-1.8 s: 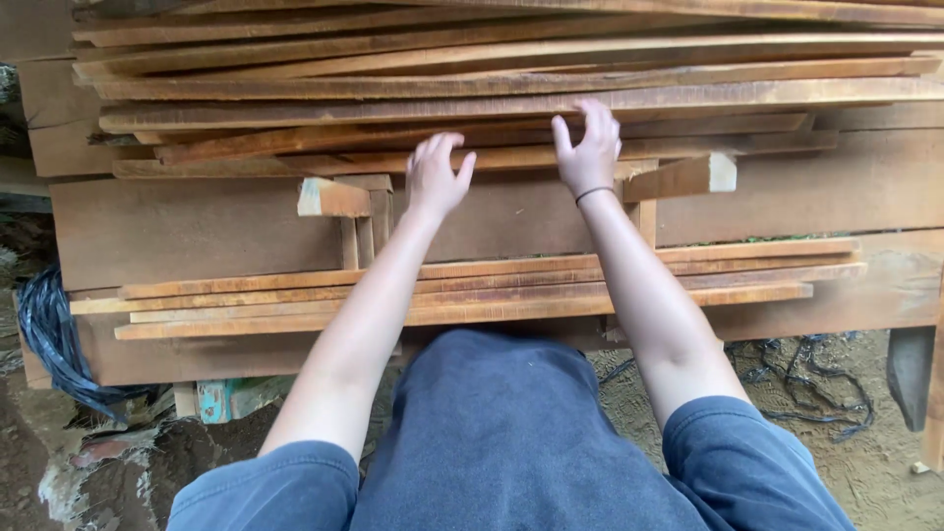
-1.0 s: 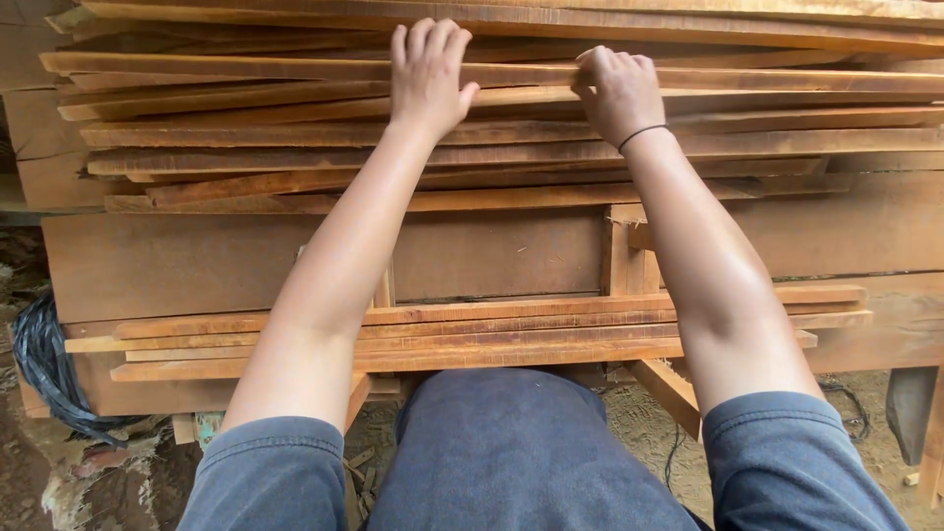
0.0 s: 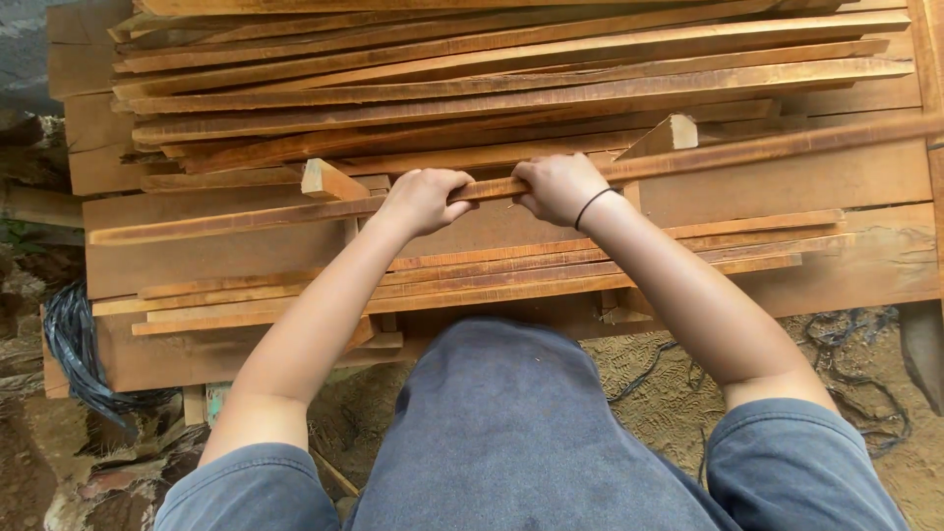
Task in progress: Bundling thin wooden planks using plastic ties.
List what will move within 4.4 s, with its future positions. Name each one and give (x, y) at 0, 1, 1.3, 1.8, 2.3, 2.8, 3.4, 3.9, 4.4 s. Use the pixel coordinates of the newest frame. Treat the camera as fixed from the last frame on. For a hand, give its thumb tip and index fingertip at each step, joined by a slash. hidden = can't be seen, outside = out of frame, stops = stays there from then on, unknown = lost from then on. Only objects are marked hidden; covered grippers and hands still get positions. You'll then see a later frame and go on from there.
thin reddish-brown wooden plank: (494, 189) (480, 215) (472, 216) (470, 231) (471, 236) (472, 234) (473, 241) (474, 246) (477, 259)
left hand: (467, 211)/(469, 192) (454, 226)/(448, 212) (460, 218)/(443, 210) (450, 245)/(430, 234) (445, 241)/(431, 234) (444, 243)/(431, 229) (444, 242)/(432, 237) (444, 245)/(433, 242) (445, 248)/(434, 256)
right hand: (522, 204)/(526, 185) (524, 220)/(541, 208) (517, 224)/(536, 205) (514, 238)/(531, 221) (515, 229)/(532, 223) (521, 238)/(537, 217) (524, 228)/(535, 225) (527, 227)/(539, 227) (527, 228)/(543, 243)

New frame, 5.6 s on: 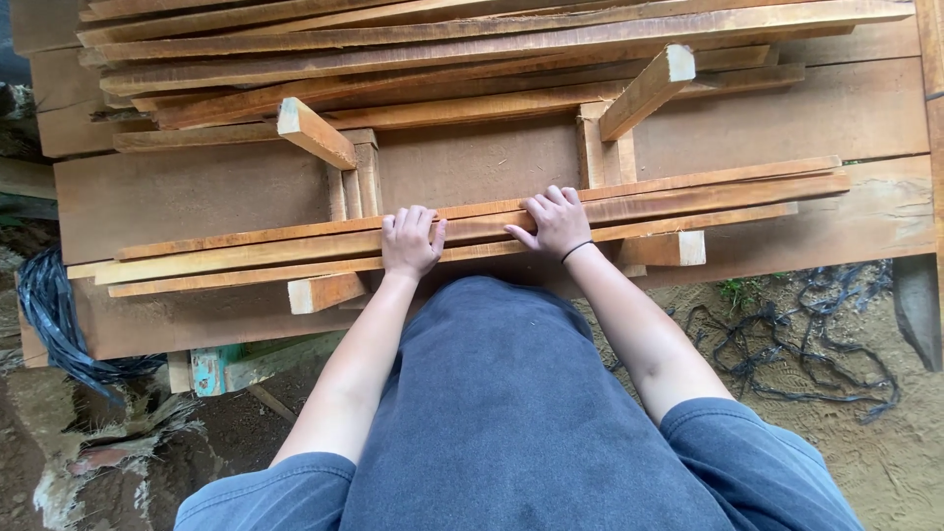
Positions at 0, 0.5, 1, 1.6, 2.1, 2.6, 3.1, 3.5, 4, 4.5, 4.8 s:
golden-orange wooden plank: hidden hidden hidden hidden outside outside outside outside outside (482, 0) (487, 86)
left hand: (446, 221)/(435, 219) (444, 229)/(432, 240) (441, 221)/(428, 242) (449, 58)/(450, 61) outside outside outside (431, 13)/outside (418, 16)/outside (440, 24)/outside (444, 106)/(426, 79)
right hand: (510, 226)/(526, 209) (515, 222)/(536, 227) (519, 211)/(537, 225) (552, 29)/(563, 12) outside outside outside outside (510, 3)/outside (531, 24)/outside (550, 97)/(558, 67)

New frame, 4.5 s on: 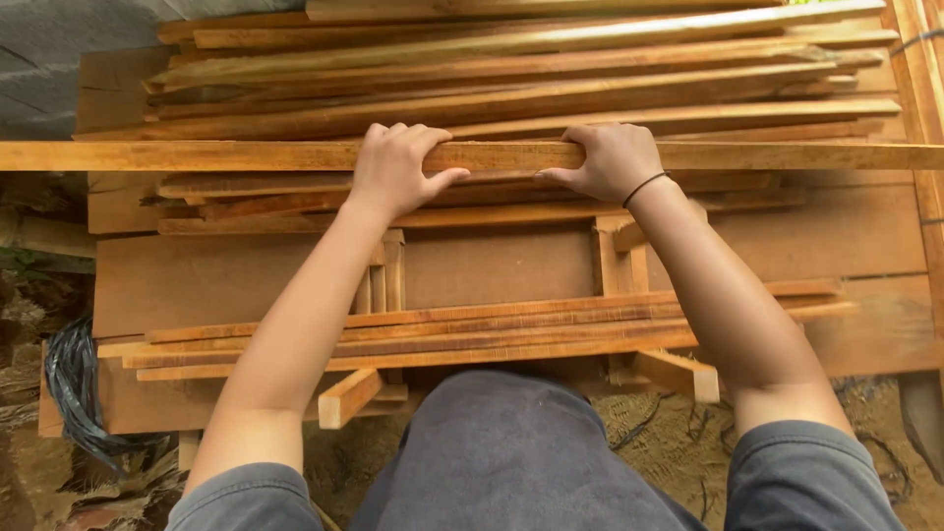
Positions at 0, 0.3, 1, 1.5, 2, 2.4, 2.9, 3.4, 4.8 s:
golden-orange wooden plank: (501, 155) (503, 234) (490, 255) (496, 270) (491, 271) (491, 271) (490, 283) (494, 290) (484, 316)
left hand: (461, 175)/(448, 140) (462, 250)/(445, 222) (449, 270)/(443, 254) (457, 282)/(450, 273) (459, 286)/(444, 266) (456, 280)/(445, 263) (457, 294)/(440, 283) (452, 296)/(435, 284) (447, 300)/(438, 310)
right hand: (546, 177)/(568, 148) (562, 246)/(570, 215) (541, 265)/(542, 245) (539, 280)/(539, 259) (538, 279)/(543, 262) (522, 273)/(536, 260) (523, 290)/(541, 277) (521, 291)/(537, 278) (527, 300)/(537, 302)

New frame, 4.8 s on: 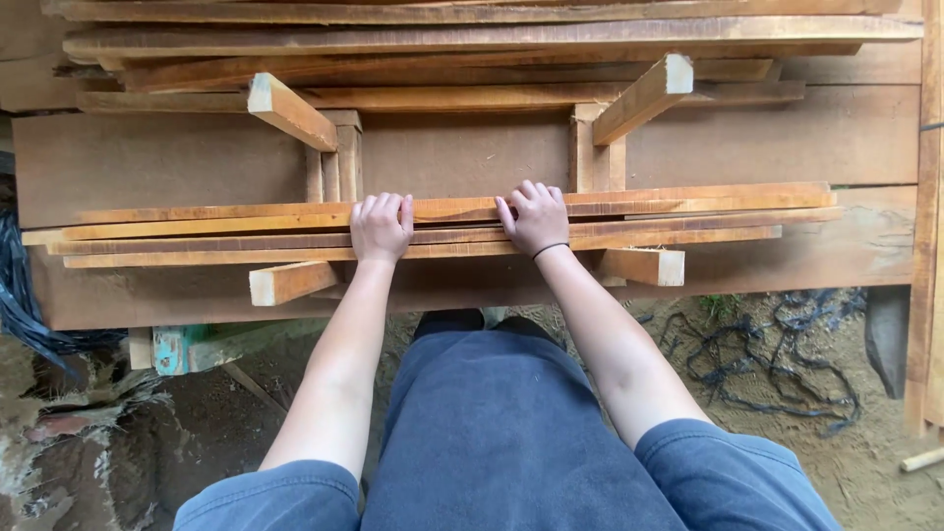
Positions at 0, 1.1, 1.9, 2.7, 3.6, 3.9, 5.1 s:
golden-orange wooden plank: (450, 214) (457, 207) (458, 225) (465, 198) stops
tan wooden plank with dark streaks: outside outside outside outside outside outside (469, 139)
left hand: (410, 198)/(400, 210) (425, 206)/(413, 202) (415, 198)/(404, 218) outside outside (389, 35)/outside (420, 165)/(413, 153)
right hand: (499, 197)/(510, 201) (489, 213)/(505, 187) (503, 198)/(515, 209) outside outside (604, 19)/outside (522, 159)/(530, 142)

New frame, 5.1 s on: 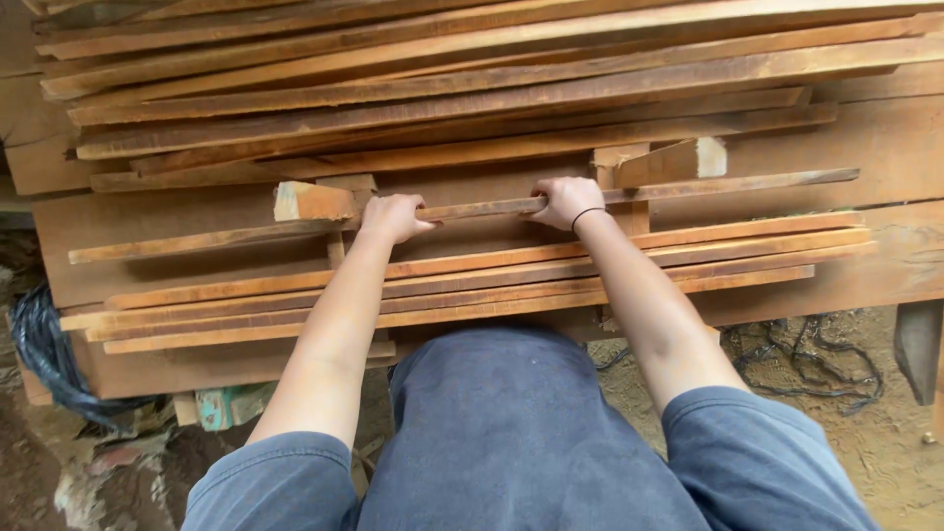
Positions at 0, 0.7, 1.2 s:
tan wooden plank with dark streaks: (475, 209) (474, 227) (471, 238)

